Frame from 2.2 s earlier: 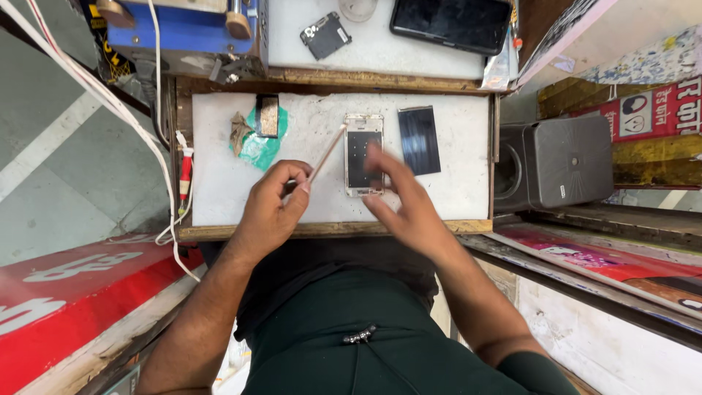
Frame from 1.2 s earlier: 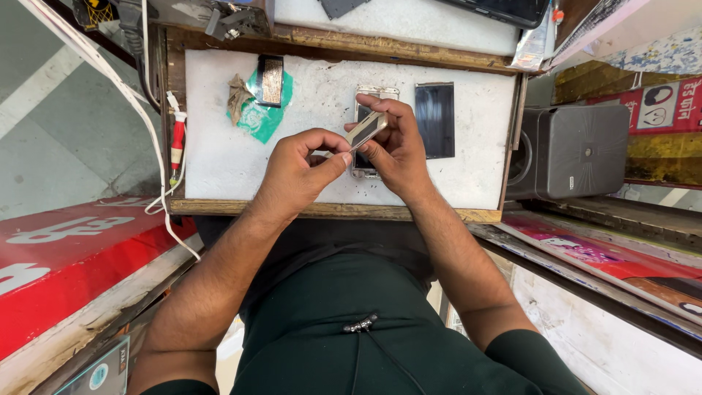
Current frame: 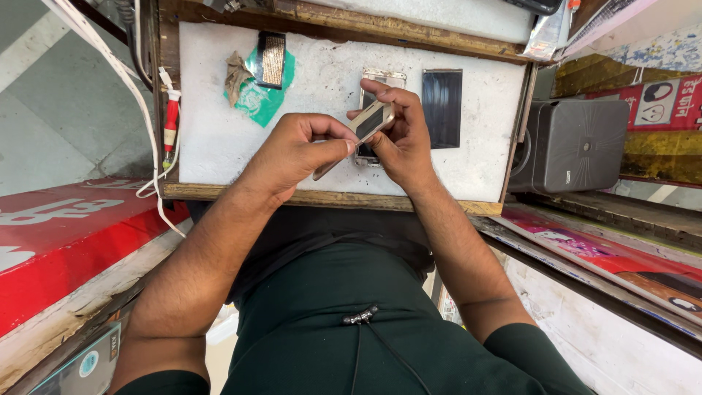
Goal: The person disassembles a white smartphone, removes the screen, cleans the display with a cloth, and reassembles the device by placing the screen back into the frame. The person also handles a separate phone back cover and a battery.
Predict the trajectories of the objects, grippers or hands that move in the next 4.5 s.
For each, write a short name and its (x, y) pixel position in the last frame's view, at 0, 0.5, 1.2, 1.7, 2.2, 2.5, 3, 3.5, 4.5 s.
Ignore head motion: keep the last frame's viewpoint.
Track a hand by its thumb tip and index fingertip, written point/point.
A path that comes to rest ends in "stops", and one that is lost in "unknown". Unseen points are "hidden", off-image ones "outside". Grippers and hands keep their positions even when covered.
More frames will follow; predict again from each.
gold phone back cover: (358, 134) (361, 131) (363, 129) (362, 130) (360, 130) (362, 130) (363, 129) (342, 115) (339, 139)
left hand: (352, 146)/(357, 144) (356, 146)/(359, 142) (359, 148)/(358, 141) (353, 151)/(354, 144) (352, 147)/(356, 147) (354, 150)/(357, 148) (358, 148)/(357, 144) (317, 139)/(321, 130) (319, 151)/(325, 142)
right hand: (370, 137)/(380, 96) (366, 132)/(382, 95) (368, 133)/(382, 96) (365, 133)/(379, 99) (363, 135)/(379, 99) (366, 135)/(380, 99) (365, 132)/(382, 97) (366, 138)/(392, 110) (355, 153)/(365, 144)

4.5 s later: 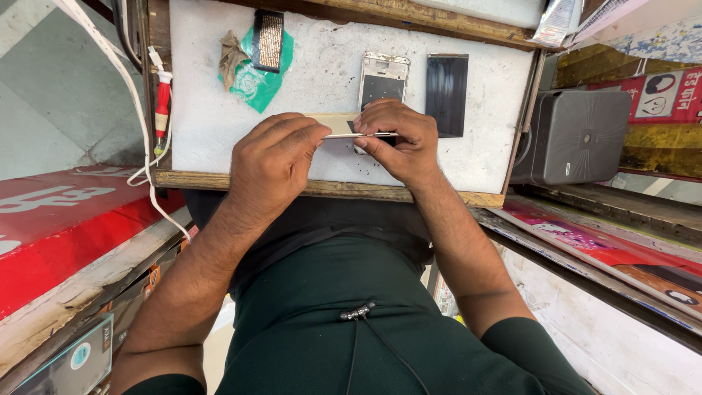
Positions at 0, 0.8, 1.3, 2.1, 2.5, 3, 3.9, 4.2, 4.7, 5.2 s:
gold phone back cover: (338, 126) (333, 112) (337, 119) (381, 153) (382, 155) (369, 133) (306, 111) (291, 90) stops
white phone frame: (382, 99) (382, 99) (382, 99) (382, 99) (382, 99) (382, 99) (382, 99) (382, 99) (382, 99) (386, 82)
left hand: (316, 139)/(323, 129) (315, 132)/(321, 125) (310, 136)/(312, 124) (356, 207)/(359, 190) (359, 214)/(362, 197) (361, 192)/(358, 169) (225, 249)/(226, 245) (295, 233)/(276, 233) (391, 159)/(381, 116) (371, 135)/(366, 104)
right hand: (354, 141)/(365, 132) (357, 136)/(362, 134) (405, 122)/(403, 128) (390, 177)/(427, 104) (392, 181)/(427, 111) (409, 148)/(418, 93) (333, 105)/(349, 46) (370, 100)/(362, 85) (460, 123)/(447, 134) (461, 123)/(462, 116)

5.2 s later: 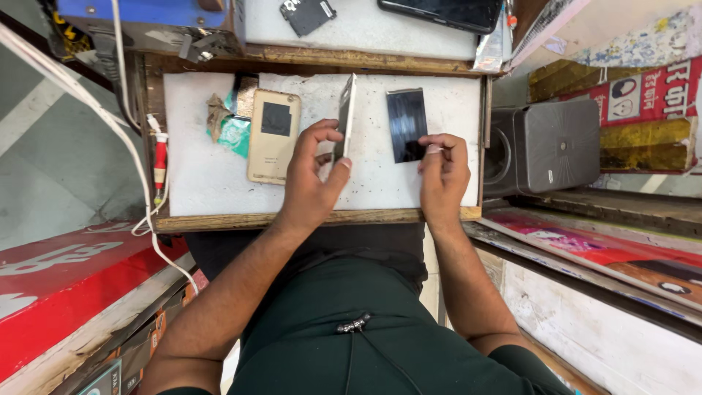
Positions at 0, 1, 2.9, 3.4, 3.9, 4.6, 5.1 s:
white phone frame: (346, 123) (346, 139) stops
phone display panel: (408, 125) (398, 155) (266, 208) (267, 199) (256, 196) (246, 197) (254, 197)
black phone motherboard cover: (306, 13) (306, 13) (306, 13) (316, 26) outside (268, 135) (268, 135)
left hand: (349, 167)/(342, 140) (345, 194)/(341, 166) (301, 232)/(263, 179) (299, 226)/(266, 173) (290, 222)/(257, 170) (281, 222)/(251, 169) (282, 224)/(257, 169)
right hand: (430, 147)/(430, 141) (422, 174)/(409, 113) unknown

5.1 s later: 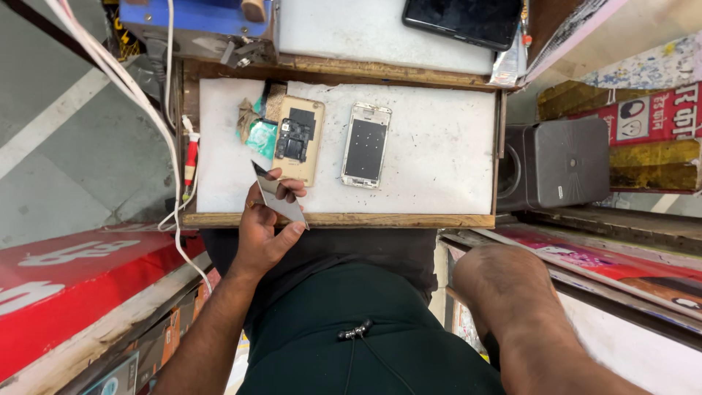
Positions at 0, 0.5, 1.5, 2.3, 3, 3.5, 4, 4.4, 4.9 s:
phone display panel: (280, 196) (280, 195) (314, 206) (320, 197) (312, 205) (312, 205) (234, 147) (237, 140) (245, 148)
left hand: (302, 226)/(280, 172) (301, 226)/(279, 173) (327, 229)/(327, 176) (327, 231)/(328, 181) (318, 225)/(321, 175) (314, 222)/(318, 176) (257, 179)/(205, 136) (256, 163)/(206, 129) (233, 77)/(221, 58)
right hand: outside outside (394, 107)/(388, 89) (375, 99)/(372, 97) (386, 95)/(394, 94) unknown

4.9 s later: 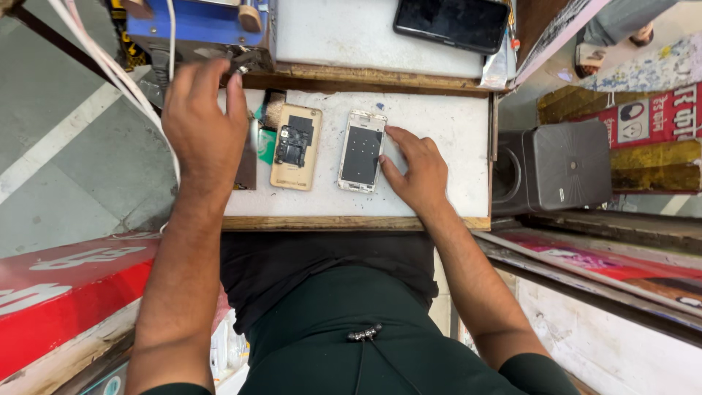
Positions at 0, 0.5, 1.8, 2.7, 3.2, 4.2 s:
white phone frame: (362, 151) (363, 152) (351, 157) (436, 149) stops
left hand: (235, 86)/(223, 69) (241, 74)/(228, 73) (298, 196)/(305, 191) (344, 208)/(348, 192) (362, 194)/(355, 194) (355, 210)/(350, 206)
right hand: (384, 159)/(388, 129) (384, 182)/(375, 142) (373, 176)/(343, 152) (405, 186)/(408, 185) (374, 208)/(375, 196) (364, 206)/(366, 201)

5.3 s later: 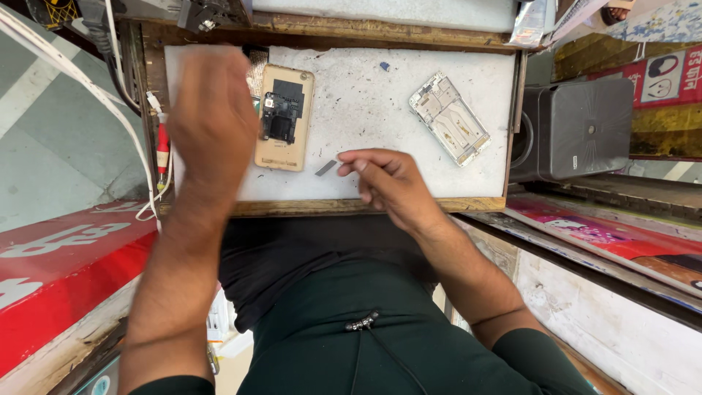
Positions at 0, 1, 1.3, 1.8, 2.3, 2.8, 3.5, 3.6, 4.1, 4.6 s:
white phone frame: (450, 118) (453, 129) (374, 138) (363, 150) (359, 149) (359, 152) (364, 154) (363, 153) (362, 156) (373, 145)
small metal blade: (326, 168) (330, 172) (332, 173) (335, 175) (304, 161) (298, 176) (308, 149) (311, 147) (314, 153) (335, 159)
left hand: (244, 62)/(243, 60) (328, 176)/(319, 170) (328, 182)/(323, 172) (332, 179)/(328, 175) (305, 166)/(301, 155) (307, 172)/(303, 168) (305, 156)/(306, 141) (309, 155)/(310, 136) (326, 151)/(324, 143) (330, 159)/(333, 151)
right hand: (360, 164)/(345, 156) (461, 146)/(488, 100) (380, 182)/(382, 144) (388, 181)/(382, 158) (380, 176)/(378, 116) (367, 182)/(371, 122) (373, 182)/(375, 135) (372, 182)/(374, 135) (373, 177)/(379, 131) (389, 156)/(395, 144)

